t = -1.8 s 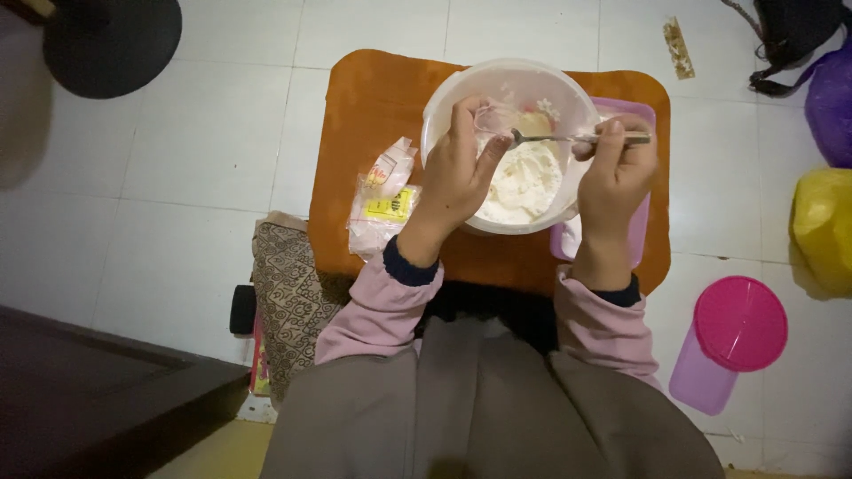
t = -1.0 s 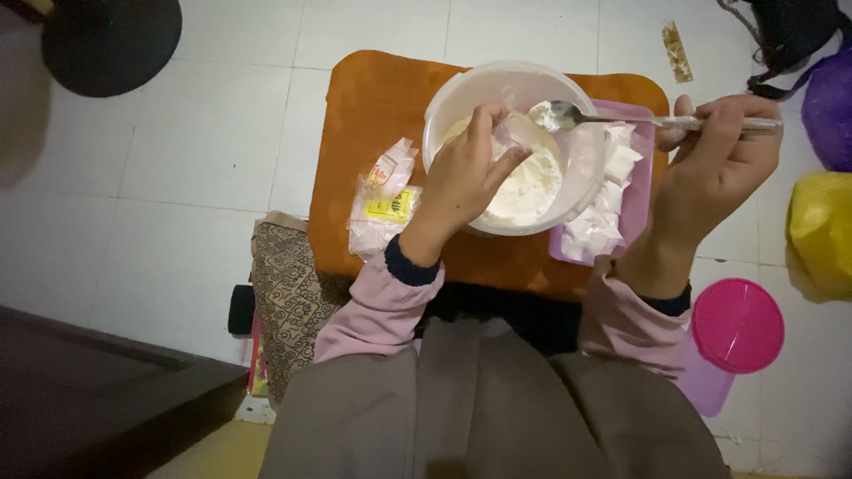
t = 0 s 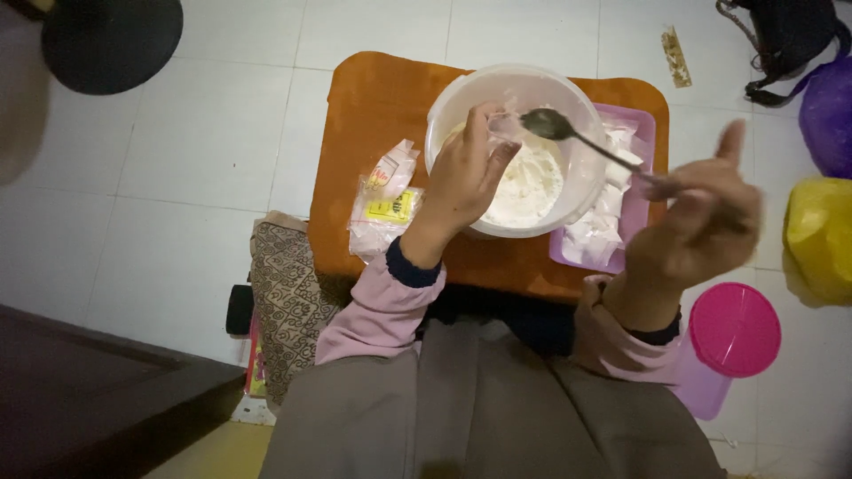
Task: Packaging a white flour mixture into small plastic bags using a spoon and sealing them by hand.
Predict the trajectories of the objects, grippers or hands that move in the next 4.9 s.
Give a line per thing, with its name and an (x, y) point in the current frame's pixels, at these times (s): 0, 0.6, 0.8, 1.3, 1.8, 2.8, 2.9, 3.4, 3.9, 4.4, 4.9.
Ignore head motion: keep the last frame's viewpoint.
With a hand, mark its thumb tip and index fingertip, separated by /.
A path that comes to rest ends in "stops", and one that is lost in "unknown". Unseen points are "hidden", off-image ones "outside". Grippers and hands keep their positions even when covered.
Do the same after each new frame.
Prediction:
metal spoon: (619, 160) (546, 146) (538, 157) (537, 158) (543, 155) (615, 134) (623, 131) (630, 137) (574, 168) (642, 145) (537, 148)
left hand: (514, 141)/(502, 111) (506, 139)/(495, 107) (505, 137)/(494, 106) (508, 137)/(495, 107) (509, 138)/(496, 107) (514, 142)/(497, 111) (517, 144)/(499, 112) (527, 153)/(508, 122) (525, 149)/(509, 120) (494, 137)/(482, 103) (499, 135)/(487, 104)
right hand: (705, 189)/(687, 189) (567, 132)/(562, 142) (548, 141)/(545, 147) (543, 144)/(543, 150) (560, 138)/(555, 148) (687, 133)/(667, 137) (700, 132)/(681, 134) (711, 130)/(687, 143) (611, 189)/(600, 192) (725, 164)/(704, 170) (552, 131)/(551, 138)

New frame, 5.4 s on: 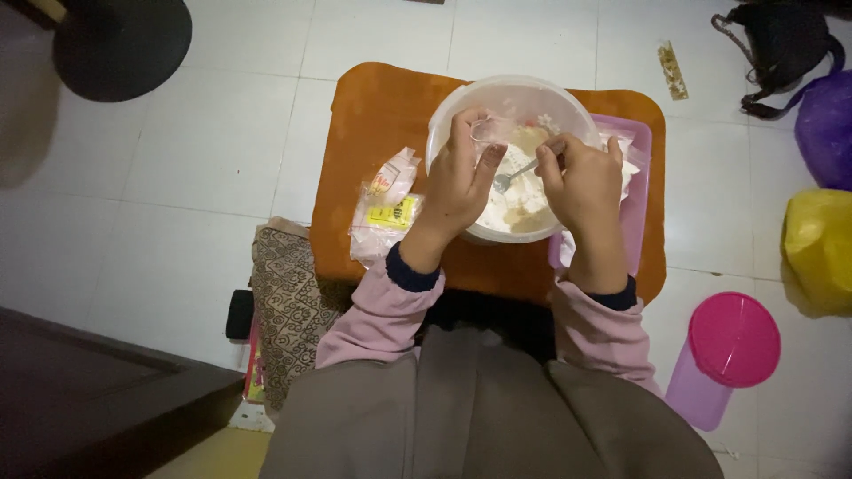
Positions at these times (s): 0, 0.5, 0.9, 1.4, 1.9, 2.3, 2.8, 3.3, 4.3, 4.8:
metal spoon: (532, 164) (540, 159) (554, 154) (615, 140) (640, 140) (645, 136) (606, 149) (616, 152) (533, 167) (555, 158)
small clear plastic bag: (490, 132) (490, 131) (490, 131) (496, 135) (502, 139) (509, 146) stops
left hand: (498, 142)/(486, 113) (500, 141)/(487, 112) (502, 142)/(486, 112) (509, 150)/(489, 119) (517, 153)/(493, 122) (526, 163)/(505, 134) (527, 165)/(510, 134) (523, 158)/(505, 131) stops
right hand: (542, 149)/(541, 157) (570, 137)/(561, 147) (594, 134)/(578, 146) (688, 130)/(673, 139) (727, 128)/(708, 138) (735, 119)/(713, 128) (672, 141)/(659, 152) (692, 191)/(678, 182) (546, 152)/(547, 160) (593, 137)/(578, 146)

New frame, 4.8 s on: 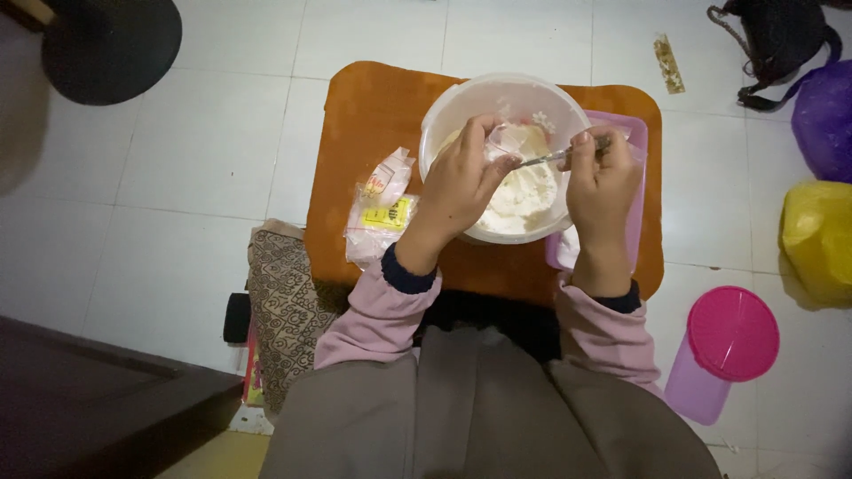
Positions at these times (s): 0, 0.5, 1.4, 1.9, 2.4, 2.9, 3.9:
metal spoon: (550, 157) (568, 150) (637, 131) (573, 165) (608, 159) (585, 145) (522, 168)
right hand: (588, 135)/(573, 144) (633, 130)/(612, 140) (735, 112)/(715, 117) (610, 164)/(604, 170) (686, 196)/(668, 183) (635, 130)/(620, 140) (532, 152)/(535, 157)

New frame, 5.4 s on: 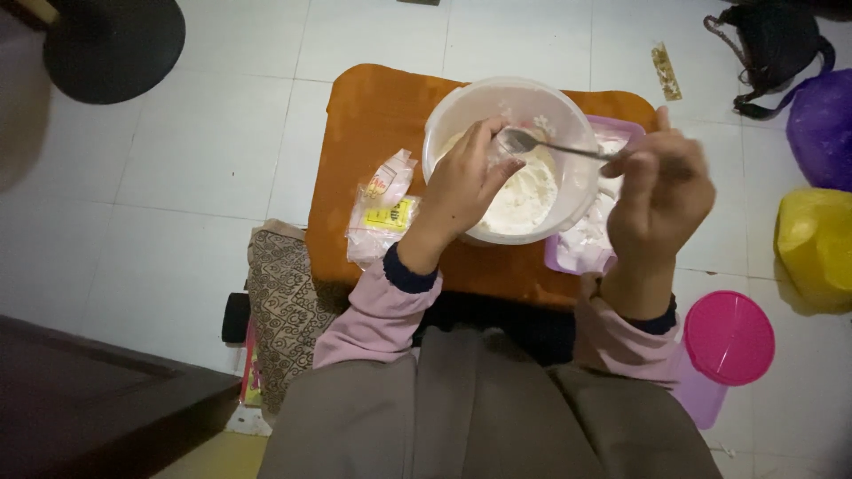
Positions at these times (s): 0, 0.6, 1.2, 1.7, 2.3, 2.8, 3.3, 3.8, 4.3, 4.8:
metal spoon: (586, 153) (633, 154) (527, 164) (540, 160) (606, 136) (625, 137) (581, 171) (575, 137) (533, 156) (549, 151)
small clear plastic bag: (507, 145) (494, 135) (495, 135) (499, 135) (501, 138) (503, 142) (502, 139) stops
left hand: (519, 160)/(507, 126) (500, 147)/(493, 117) (504, 145)/(493, 115) (507, 146)/(495, 117) (511, 152)/(497, 121) (518, 158)/(502, 120) (512, 152)/(502, 125) stops
right hand: (644, 149)/(629, 158) (704, 166)/(683, 172) (541, 148)/(540, 156) (568, 140)/(559, 147) (679, 130)/(661, 133) (711, 126)/(683, 139) (623, 200)/(609, 192) (602, 125)/(591, 132) (547, 140)/(546, 151) (582, 135)/(572, 144)

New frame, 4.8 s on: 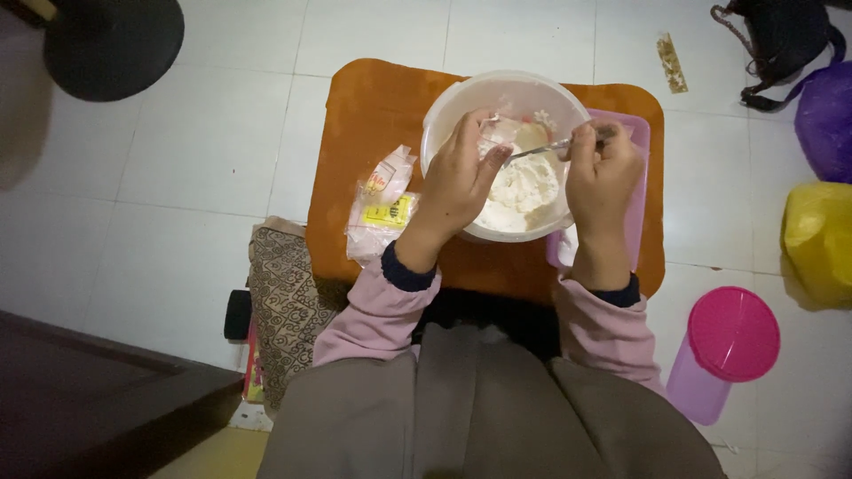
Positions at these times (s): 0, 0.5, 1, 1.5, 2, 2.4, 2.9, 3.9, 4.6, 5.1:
metal spoon: (550, 146) (557, 143) (568, 134) (634, 116) (641, 109) (617, 111) (559, 158) (566, 144) (531, 163) (560, 142)
small clear plastic bag: (497, 132) (496, 131) (497, 132) (502, 134) (508, 142) (512, 145) (512, 142) (502, 135) stops
left hand: (508, 144)/(497, 115) (506, 144)/(495, 115) (507, 144)/(495, 115) (512, 149)/(498, 116) (522, 156)/(506, 125) (522, 162)/(516, 125) (523, 157)/(522, 123) (508, 148)/(506, 112) stops
right hand: (584, 130)/(573, 139) (602, 124)/(585, 134) (619, 122)/(601, 126) (718, 101)/(700, 109) (747, 75)/(714, 90) (707, 65)/(677, 81) (586, 161)/(585, 163) (591, 118)/(586, 127) (540, 137)/(547, 142) (610, 118)/(593, 130)

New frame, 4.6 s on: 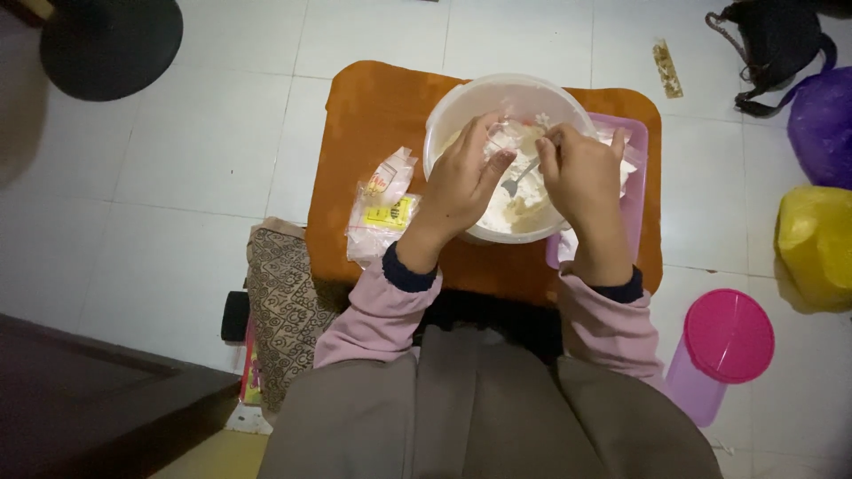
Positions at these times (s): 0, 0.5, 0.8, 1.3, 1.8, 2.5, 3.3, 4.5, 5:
metal spoon: (530, 166) (559, 146) (571, 139) (593, 133) (646, 117) (558, 162) (606, 130) (534, 162) (551, 150)
left hand: (513, 150)/(508, 116) (508, 149)/(505, 117) (511, 148)/(507, 114) (514, 151)/(508, 114) (521, 158)/(509, 107) (522, 157)/(516, 108) (505, 146)/(493, 96) stops
right hand: (539, 140)/(545, 145) (608, 122)/(592, 134) (630, 126)/(610, 131) (667, 122)/(644, 129) (747, 88)/(728, 104) (595, 168)/(595, 173) (667, 124)/(652, 132) (556, 132)/(557, 138) (590, 126)/(579, 134)

